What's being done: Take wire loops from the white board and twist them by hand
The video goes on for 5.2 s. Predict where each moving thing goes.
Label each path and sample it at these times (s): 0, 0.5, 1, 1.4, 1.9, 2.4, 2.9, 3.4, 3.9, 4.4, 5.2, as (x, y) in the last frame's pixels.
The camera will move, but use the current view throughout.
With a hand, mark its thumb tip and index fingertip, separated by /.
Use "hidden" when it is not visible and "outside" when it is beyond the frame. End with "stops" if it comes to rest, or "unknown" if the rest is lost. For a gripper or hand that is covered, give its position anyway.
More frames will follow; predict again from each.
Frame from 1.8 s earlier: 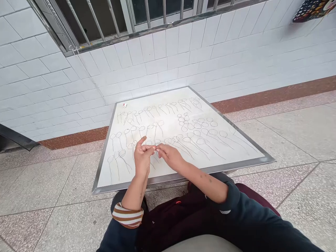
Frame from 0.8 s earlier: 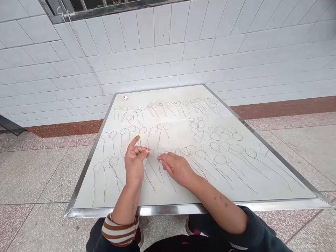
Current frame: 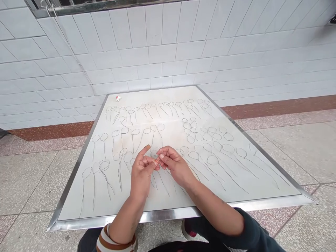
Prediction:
thin wire loop: (158, 157) (161, 160) (162, 162) (162, 162) (162, 166) (162, 168) (161, 162) (155, 158) (151, 157) (152, 157) (170, 127)
left hand: (157, 159)/(150, 146) (163, 164)/(154, 147) (164, 164)/(156, 148) (165, 165)/(156, 149) (167, 167)/(155, 149) (166, 170)/(159, 152) (163, 166)/(155, 149) (155, 159)/(145, 147) (150, 157)/(141, 144) (144, 153)/(134, 143) (145, 152)/(143, 145)
right hand: (161, 155)/(159, 155) (163, 152)/(159, 158) (162, 153)/(157, 159) (161, 152)/(156, 160) (159, 164)/(157, 166) (159, 168)/(159, 168) (160, 152)/(158, 160) (158, 158)/(158, 159) (154, 160)/(156, 164) (153, 166)/(153, 170) (174, 135)/(173, 136)

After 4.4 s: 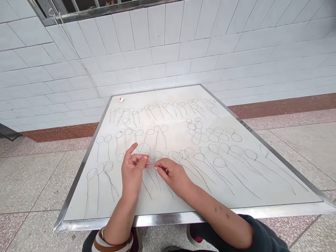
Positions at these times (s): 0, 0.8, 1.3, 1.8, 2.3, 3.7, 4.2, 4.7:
thin wire loop: (155, 158) (174, 128) stops
thin wire loop: (196, 140) (196, 140) (196, 140) (201, 135) (197, 140) (157, 154) stops
left hand: (147, 155)/(137, 144) (148, 154)/(146, 146) (148, 154)/(145, 145) (151, 154)/(146, 146) (151, 154)/(147, 146) (154, 156)/(146, 146) stops
right hand: (157, 168)/(156, 172) (177, 136)/(177, 137) (175, 145)/(176, 150) (203, 136)/(200, 138) (198, 143)/(197, 144) (161, 155)/(160, 158) (161, 158)/(159, 160) (162, 155)/(160, 149)

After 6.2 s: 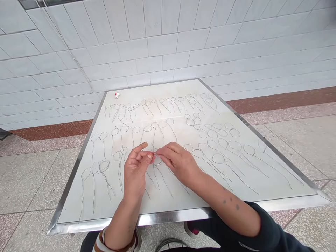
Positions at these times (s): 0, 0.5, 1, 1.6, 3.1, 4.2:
thin wire loop: (155, 157) (156, 157) (151, 157) (143, 160) (151, 158) (150, 159)
left hand: (151, 154)/(146, 144) (152, 155)/(146, 145) (140, 151)/(130, 142) (130, 149)/(120, 142) (148, 156)/(139, 148) (146, 154)/(134, 143)
right hand: (162, 155)/(156, 155) (161, 155)/(156, 157) (163, 154)/(159, 149) (155, 163)/(159, 170) (153, 164)/(152, 167) (151, 162)/(148, 166)

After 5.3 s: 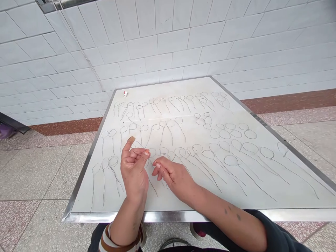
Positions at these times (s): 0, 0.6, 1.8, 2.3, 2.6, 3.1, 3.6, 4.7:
thin wire loop: (151, 160) (151, 183) (158, 151) (156, 149) (156, 149) (158, 149) (163, 155) (168, 159)
left hand: (148, 150)/(133, 138) (112, 147)/(96, 138) (152, 151)/(139, 136) (154, 151)/(143, 137) (155, 151)/(146, 139) (157, 153)/(148, 141) (162, 157)/(155, 142) (171, 162)/(162, 144)
right hand: (157, 165)/(154, 170) (158, 182)/(157, 192) (162, 156)/(161, 160) (161, 158)/(159, 163) (162, 158)/(160, 164) (162, 156)/(160, 154) (167, 154)/(161, 146) (171, 154)/(167, 155)

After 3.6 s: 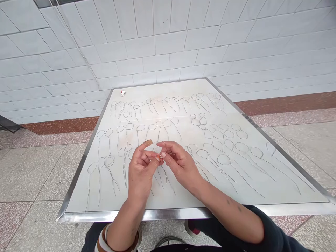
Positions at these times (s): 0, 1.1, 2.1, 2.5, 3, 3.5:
left hand: (158, 156)/(151, 142) (166, 161)/(159, 144) (163, 158)/(154, 143) (157, 155)/(147, 142) (154, 154)/(145, 143) (156, 154)/(148, 144)
right hand: (163, 153)/(157, 146) (167, 154)/(163, 154) (163, 150)/(161, 149) (169, 142)/(162, 146) (160, 155)/(158, 152) (159, 156)/(161, 156)

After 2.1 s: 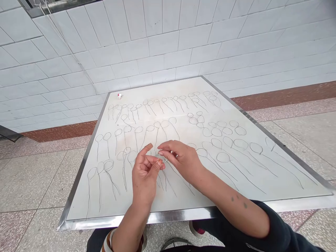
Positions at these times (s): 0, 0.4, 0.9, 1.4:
left hand: (160, 159)/(152, 146) (154, 157)/(145, 145) (151, 156)/(143, 145) (153, 157)/(146, 146)
right hand: (161, 152)/(158, 151) (165, 144)/(159, 147) (158, 157)/(155, 154) (157, 159)/(159, 158)

